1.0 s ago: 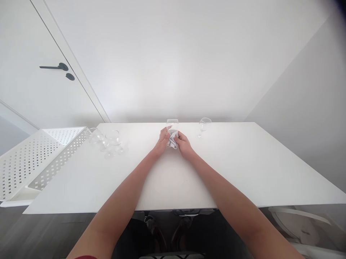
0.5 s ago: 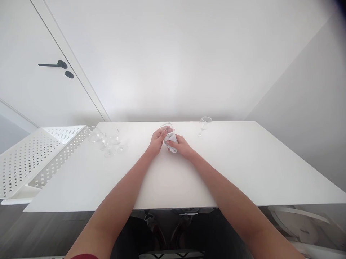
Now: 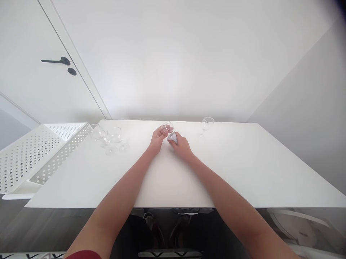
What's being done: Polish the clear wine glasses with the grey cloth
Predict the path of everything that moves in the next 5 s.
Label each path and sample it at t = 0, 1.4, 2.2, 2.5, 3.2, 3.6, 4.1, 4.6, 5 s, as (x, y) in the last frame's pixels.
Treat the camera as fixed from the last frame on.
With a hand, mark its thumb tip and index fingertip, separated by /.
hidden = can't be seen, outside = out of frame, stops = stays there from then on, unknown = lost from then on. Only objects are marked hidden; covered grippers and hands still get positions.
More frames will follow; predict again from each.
grey cloth: (172, 137) (174, 139) (180, 134) (174, 135) (176, 137) (178, 136) (176, 140) (177, 143) (178, 142)
clear wine glass: (167, 129) (168, 130) (161, 131) (159, 130) (162, 131) stops
left hand: (167, 129)/(170, 127) (169, 131)/(169, 128) (173, 134)/(168, 131) (170, 131)/(164, 130) (173, 135)/(166, 133) (171, 134)/(164, 129) (167, 130)/(162, 127) (170, 131)/(165, 128) (169, 131)/(165, 128)
right hand: (168, 139)/(171, 140) (177, 131)/(174, 136) (182, 130)/(180, 129) (176, 132)/(171, 129) (173, 136)/(173, 132) (174, 133)/(175, 134) (176, 131)/(175, 136) (173, 134)/(175, 139) (176, 132)/(176, 137)

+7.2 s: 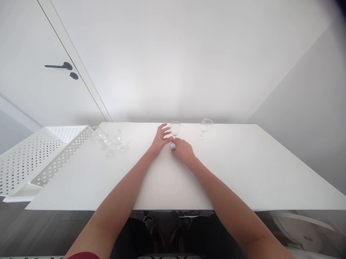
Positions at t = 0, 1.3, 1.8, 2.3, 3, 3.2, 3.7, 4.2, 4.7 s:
grey cloth: (173, 146) (177, 145) (128, 145) (163, 135) (170, 141) (168, 135) (170, 139) (175, 136) (169, 134)
clear wine glass: (175, 130) (194, 127) stops
clear wine glass: (117, 138) (117, 138) (117, 138) (156, 121) (154, 129) (152, 130) (156, 131) (164, 139) (159, 132)
left hand: (172, 137)/(167, 126) (163, 129)/(167, 133) unknown
right hand: (175, 149)/(172, 145) (179, 146)/(180, 145) (131, 147)/(124, 130) (160, 124)/(162, 126) (177, 129)/(171, 134) (171, 134)/(174, 134) (170, 135)/(172, 134) (180, 129)/(179, 130) (171, 131)/(173, 134)

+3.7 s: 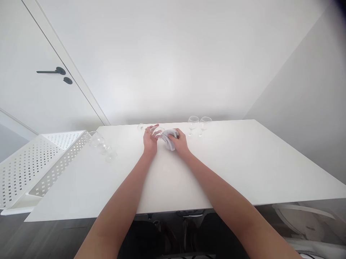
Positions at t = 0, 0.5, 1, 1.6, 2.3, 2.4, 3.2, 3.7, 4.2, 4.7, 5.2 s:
clear wine glass: (155, 132) (163, 139) (158, 133) (160, 132) stops
left hand: (149, 126)/(154, 127) (163, 131)/(165, 136) (155, 127)/(158, 129) (157, 127)/(160, 127) (162, 131)/(160, 124) (163, 131)/(161, 123) (160, 129)/(161, 126) (158, 128)/(163, 126) (161, 129)/(163, 128) (160, 129)/(162, 126) (160, 129)/(162, 124)
right hand: (169, 135)/(171, 134) (179, 128)/(178, 129) (170, 131)/(172, 134) (166, 136)/(167, 126) (168, 134)/(168, 125) (173, 131)/(171, 124) (164, 136)/(163, 128) (166, 134)/(164, 128) (171, 132)/(168, 127) (164, 136)/(163, 128) (170, 132)/(171, 122)

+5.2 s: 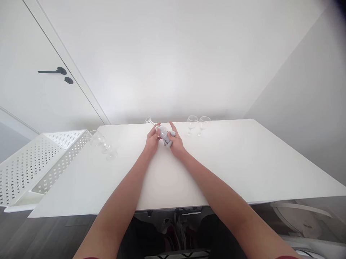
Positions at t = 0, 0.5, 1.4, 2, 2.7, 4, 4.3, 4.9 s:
grey cloth: (167, 137) (177, 134) (173, 130) (171, 133) (171, 131) (176, 133) (178, 131) (168, 137)
clear wine glass: (161, 131) (168, 132) (159, 126) (170, 132) (171, 130) (175, 133) (175, 130) (163, 127)
left hand: (160, 128)/(161, 124) (162, 130)/(166, 128) (157, 127)/(166, 129) (168, 135)/(172, 144) (171, 139)/(165, 144) (174, 143)/(170, 143) (173, 138)/(169, 139) (165, 131)/(165, 126)
right hand: (169, 131)/(170, 122) (179, 127)/(180, 123) (179, 126)/(179, 128) (175, 129)/(169, 129) (168, 135)/(163, 133) (175, 131)/(172, 135) (182, 125)/(178, 125) (171, 128)/(167, 132)

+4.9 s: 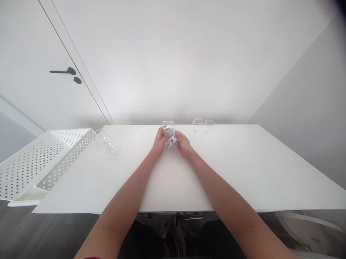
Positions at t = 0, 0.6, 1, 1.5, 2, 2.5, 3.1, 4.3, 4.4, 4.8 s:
grey cloth: (172, 139) (168, 143) (169, 141) (169, 144) (168, 142) (167, 143) (168, 148) (172, 139) (173, 138) (179, 132)
clear wine glass: (168, 129) (162, 132) (162, 132) (162, 132) (161, 132) (161, 133) (164, 134) (159, 130) (160, 131) (162, 132)
left hand: (170, 133)/(169, 128) (164, 130)/(164, 126) (165, 132)/(165, 126) (161, 128)/(166, 128) (161, 129)/(166, 128) (159, 128)/(164, 128) (160, 128)/(167, 128) (159, 129)/(154, 123) (164, 131)/(157, 124) (165, 132)/(162, 127)
right hand: (176, 130)/(171, 134) (171, 133)/(167, 137) (165, 142)/(175, 141) (167, 137)/(169, 140) (166, 139)/(172, 141) (165, 140)/(171, 140) (164, 142)/(166, 140) (179, 130)/(175, 134) (178, 131)/(175, 132) (176, 134)/(180, 125)

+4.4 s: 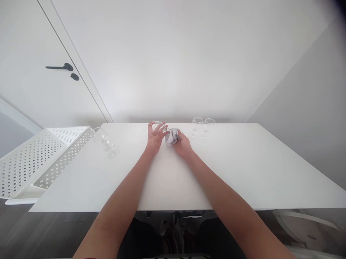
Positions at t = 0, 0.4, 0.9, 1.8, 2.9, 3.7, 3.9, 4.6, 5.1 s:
grey cloth: (172, 137) (178, 131) (170, 137) (168, 145) (177, 138) (175, 140) (175, 137) (172, 131) (178, 136)
clear wine glass: (159, 129) (161, 130) (157, 127) (163, 129) (165, 130) (165, 130) (162, 129) (167, 130) (165, 131)
left hand: (163, 130)/(156, 122) (164, 130)/(161, 125) (154, 125)/(159, 124) (164, 131)/(164, 123) (170, 136)/(166, 125) (168, 134)/(164, 124) (163, 129)/(162, 123) (163, 128)/(167, 125) (160, 126)/(165, 124)
right hand: (177, 129)/(174, 130) (176, 133)/(179, 123) (172, 132)/(171, 130) (167, 140)/(169, 135) (176, 134)/(179, 131) (175, 135)/(177, 132) (180, 130)/(179, 130) (170, 134)/(169, 123) (175, 131)/(173, 134)

